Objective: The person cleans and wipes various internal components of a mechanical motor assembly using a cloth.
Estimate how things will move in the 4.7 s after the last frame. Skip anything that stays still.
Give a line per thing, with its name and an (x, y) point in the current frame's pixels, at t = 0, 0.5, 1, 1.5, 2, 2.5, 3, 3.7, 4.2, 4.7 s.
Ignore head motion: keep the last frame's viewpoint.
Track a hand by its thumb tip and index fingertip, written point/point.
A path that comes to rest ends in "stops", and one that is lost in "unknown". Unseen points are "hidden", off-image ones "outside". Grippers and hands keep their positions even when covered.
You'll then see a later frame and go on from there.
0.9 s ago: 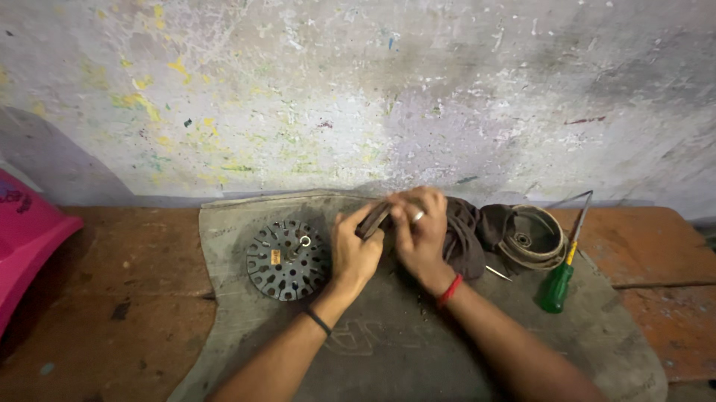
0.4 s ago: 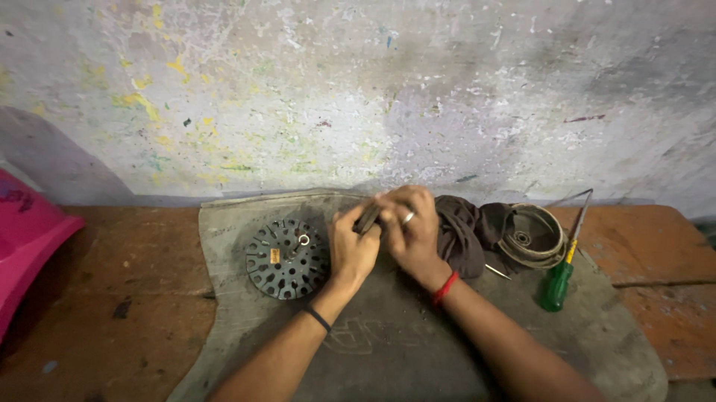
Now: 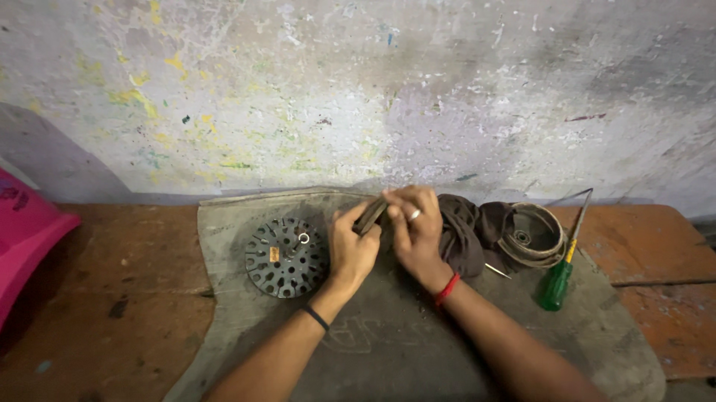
round metal motor end cover: (371, 217) (367, 219) (368, 220) (378, 216) (355, 201) (362, 209) (362, 210) (380, 213) (383, 220) (374, 224)
dark brown cloth: (465, 232) (465, 232) (465, 232) (465, 232) (436, 241) (457, 219) (416, 226) (409, 229) (412, 231) (428, 219)
green sandpaper piece: hidden hidden (404, 198) (401, 193) (431, 309) stops
left hand: (372, 225)/(377, 203) (374, 222)/(376, 204) (376, 224)/(379, 201) (373, 225)/(374, 199) (324, 199)/(337, 189) (311, 194)/(345, 185) (322, 199)/(350, 196) (373, 223)/(378, 196) (387, 231)/(385, 198) (384, 232)/(386, 200)
right hand: (390, 206)/(385, 195) (378, 218)/(375, 205) (373, 225)/(371, 215) (412, 192)/(405, 190) (444, 189)/(438, 206) (493, 166)/(485, 176) (360, 261)/(359, 244) (419, 202)/(415, 191) (415, 207)/(412, 197) (399, 227)/(396, 217)

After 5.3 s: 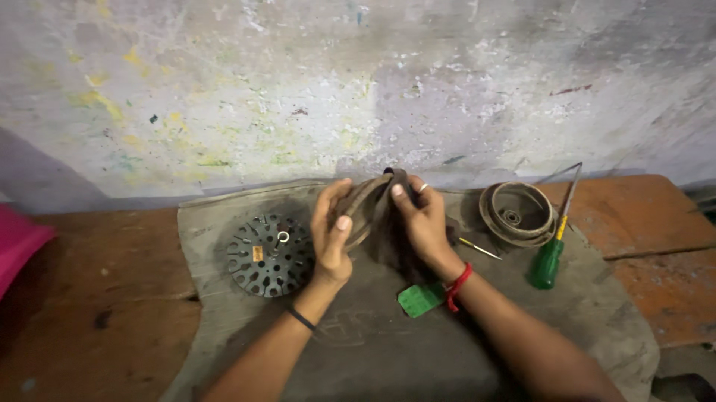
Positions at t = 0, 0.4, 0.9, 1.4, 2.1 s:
round metal motor end cover: (364, 208) (359, 218) (355, 213) (352, 212) (349, 215)
dark brown cloth: (396, 223) (398, 230) (393, 226) (394, 228) (414, 220)
left hand: (345, 219)/(347, 180) (366, 211)/(361, 199) (359, 208)/(352, 203) stops
right hand: (401, 186)/(392, 183) (383, 208)/(380, 190) (392, 188)/(392, 182) (382, 198)/(383, 187) (374, 205)/(377, 196)

